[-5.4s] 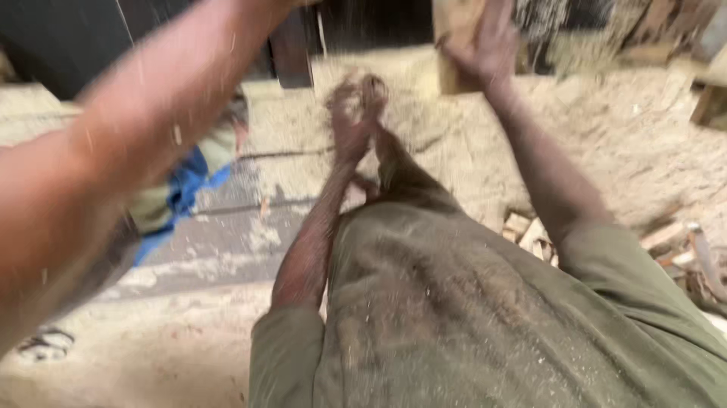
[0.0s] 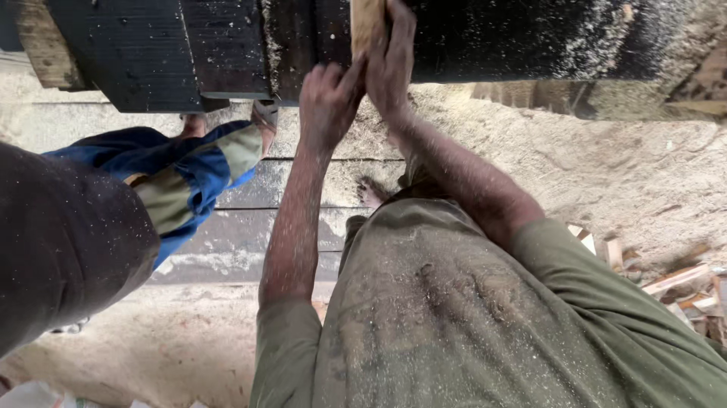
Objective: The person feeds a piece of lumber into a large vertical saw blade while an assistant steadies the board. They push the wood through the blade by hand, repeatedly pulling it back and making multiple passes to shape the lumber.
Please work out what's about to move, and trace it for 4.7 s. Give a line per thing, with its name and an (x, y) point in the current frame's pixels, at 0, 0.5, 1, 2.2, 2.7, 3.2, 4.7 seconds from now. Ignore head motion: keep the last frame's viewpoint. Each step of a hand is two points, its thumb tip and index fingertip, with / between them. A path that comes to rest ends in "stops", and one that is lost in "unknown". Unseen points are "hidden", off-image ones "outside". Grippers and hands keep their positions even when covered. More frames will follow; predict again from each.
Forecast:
long piece of rough lumber: (367, 25) outside outside outside outside (471, 182) (392, 129)
left hand: (367, 78)/(365, 47) (368, 77)/(350, 43) (379, 195)/(366, 175) outside (346, 199)/(325, 180) (454, 126)/(411, 96) (197, 179)/(221, 173)

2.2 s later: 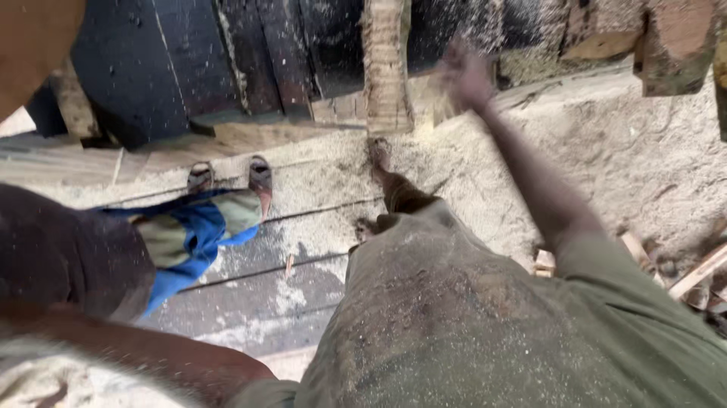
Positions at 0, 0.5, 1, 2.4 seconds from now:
long piece of rough lumber: (386, 62) (386, 62) (388, 92) (333, 74)
left hand: (17, 278)/outside (331, 217)/(311, 207) (397, 117)/(364, 114) (192, 207)/(213, 198)
right hand: (425, 58)/(450, 8) (400, 29)/outside (353, 72)/(396, 16) (333, 86)/(341, 57)

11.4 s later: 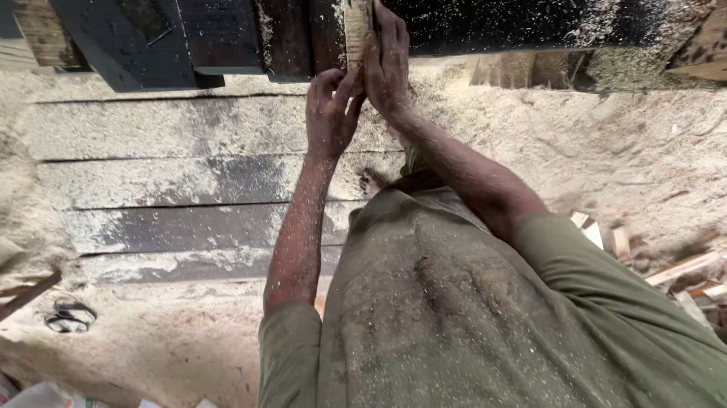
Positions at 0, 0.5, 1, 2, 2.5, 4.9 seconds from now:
long piece of rough lumber: (358, 31) outside outside (416, 22) (454, 82) hidden
left hand: (370, 94)/(357, 60) outside (362, 206)/(341, 192) (383, 155)/(368, 139) (447, 178)/(428, 129) (312, 10)/outside

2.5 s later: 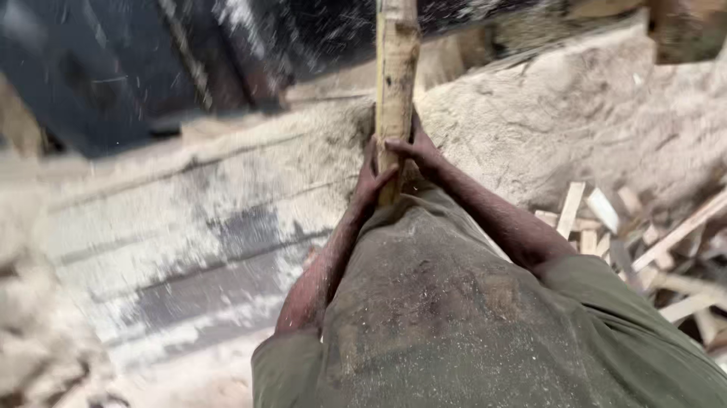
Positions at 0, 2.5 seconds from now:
left hand: (401, 161)/(376, 126) (233, 45)/(192, 21)

